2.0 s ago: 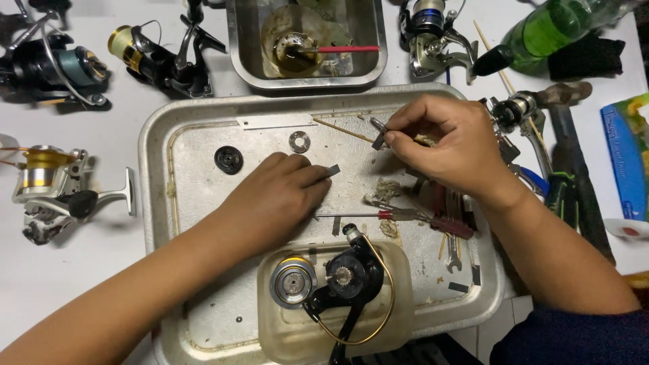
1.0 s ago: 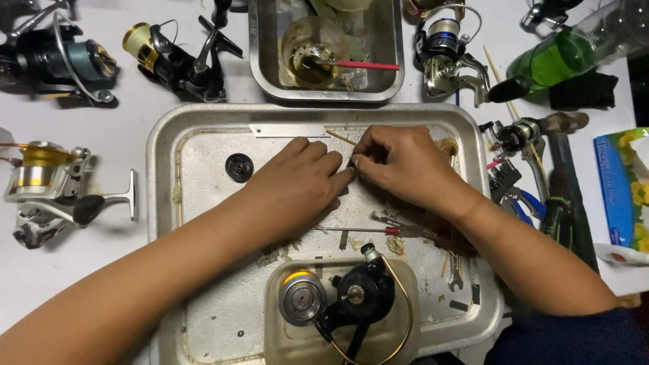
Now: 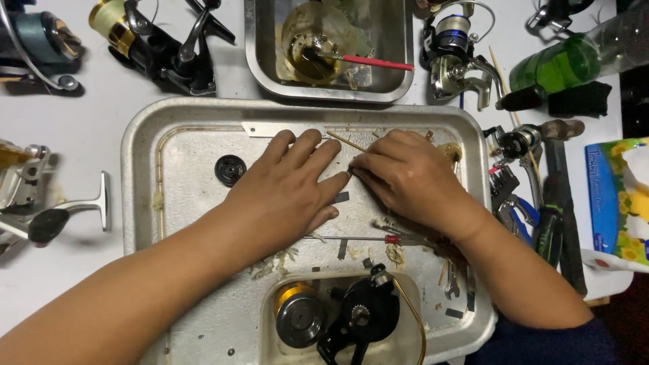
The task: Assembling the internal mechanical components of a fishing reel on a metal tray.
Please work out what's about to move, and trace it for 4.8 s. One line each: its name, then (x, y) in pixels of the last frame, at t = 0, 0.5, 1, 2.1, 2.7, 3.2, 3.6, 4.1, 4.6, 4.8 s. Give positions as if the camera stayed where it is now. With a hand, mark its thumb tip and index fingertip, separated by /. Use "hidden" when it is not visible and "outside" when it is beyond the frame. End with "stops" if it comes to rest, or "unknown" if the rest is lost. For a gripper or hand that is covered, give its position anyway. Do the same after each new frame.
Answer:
right hand: (356, 170)/(357, 163) (358, 168)/(355, 164) (358, 162)/(361, 160) (352, 172)/(356, 168) (353, 175)/(357, 169) (357, 166)/(361, 160) (355, 166)/(359, 159) (353, 167)/(357, 164) (354, 160)/(357, 156) (361, 146)/(373, 153)

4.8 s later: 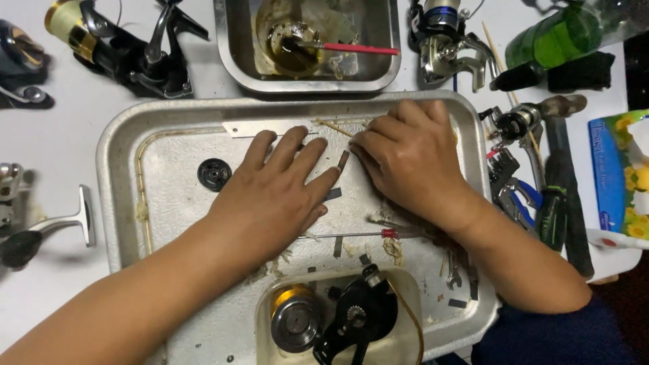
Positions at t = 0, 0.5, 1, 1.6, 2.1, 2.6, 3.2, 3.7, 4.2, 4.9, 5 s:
tiny metal ring part: hidden (383, 122) (381, 121) (350, 157) (347, 156) hidden hidden hidden hidden hidden hidden
right hand: (350, 137)/(363, 144) (396, 126)/(384, 124) (392, 122)/(384, 124) (350, 165)/(349, 159) (351, 160)/(346, 150) (346, 164)/(346, 156) (344, 165)/(347, 161) (343, 167)/(347, 165) (348, 154)/(352, 153) (348, 160)/(357, 166) (348, 160)/(358, 163)

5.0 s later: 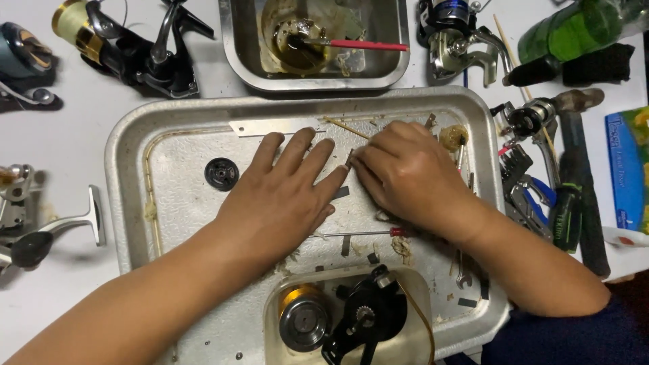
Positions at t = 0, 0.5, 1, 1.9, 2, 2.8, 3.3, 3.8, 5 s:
right hand: (355, 159)/(365, 163) (355, 156)/(362, 156) (351, 170)/(355, 168) (354, 166)/(357, 164) (356, 162)/(364, 165) (356, 158)/(363, 162) (355, 166)/(365, 170) (351, 173)/(354, 171) (357, 151)/(359, 150)

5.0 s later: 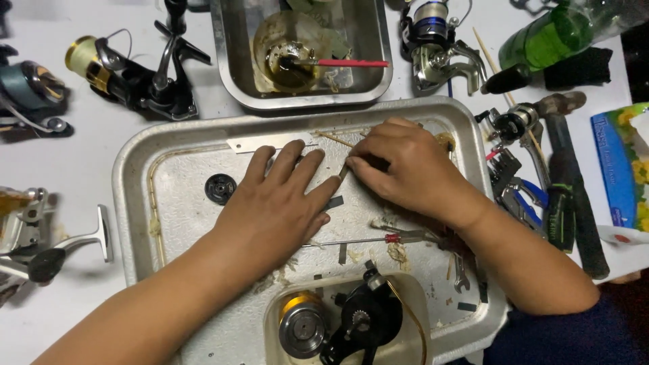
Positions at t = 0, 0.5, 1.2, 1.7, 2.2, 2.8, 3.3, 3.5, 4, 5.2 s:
tiny metal ring part: hidden (401, 117) (417, 110) (394, 127) (394, 127) hidden hidden hidden hidden hidden
right hand: (348, 161)/(350, 160) (413, 115)/(401, 116) (424, 114)/(420, 110) (401, 135)/(397, 120) (404, 128)/(393, 118) (346, 177)/(340, 167) (351, 173)/(345, 163) (350, 174)/(344, 166) stops

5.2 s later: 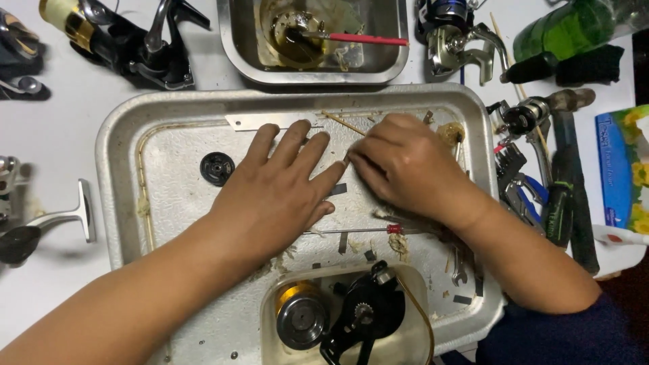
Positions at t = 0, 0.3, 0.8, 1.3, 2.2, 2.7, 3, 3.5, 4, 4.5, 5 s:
right hand: (350, 159)/(350, 153) (349, 166)/(350, 161) (352, 156)/(355, 154) (355, 151)/(357, 147) (355, 150)/(358, 146) (370, 133)/(371, 133) (363, 151)/(367, 145) (352, 162)/(356, 160) (356, 152)/(362, 150) (354, 155)/(357, 155) (352, 163)/(358, 161)

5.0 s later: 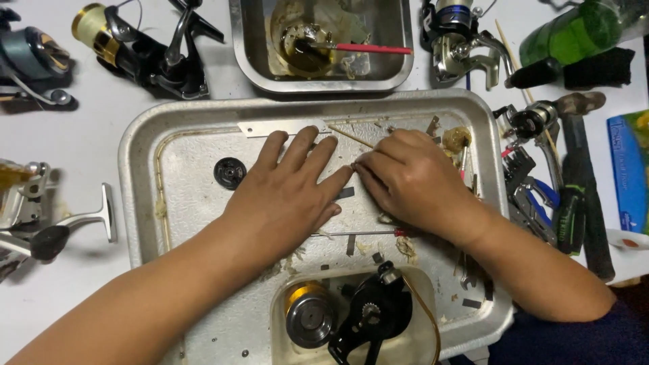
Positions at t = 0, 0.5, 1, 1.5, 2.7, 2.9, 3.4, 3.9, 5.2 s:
tiny metal ring part: hidden hidden hidden hidden hidden hidden (433, 97) (439, 92) (355, 164)
right hand: (358, 167)/(365, 165) (363, 154)/(367, 151) (358, 169)/(363, 166) (361, 155)/(375, 164) (357, 164)/(371, 173) (357, 166)/(367, 171) (443, 101)/(435, 98) (451, 96)/(448, 96) (359, 170)/(353, 158)

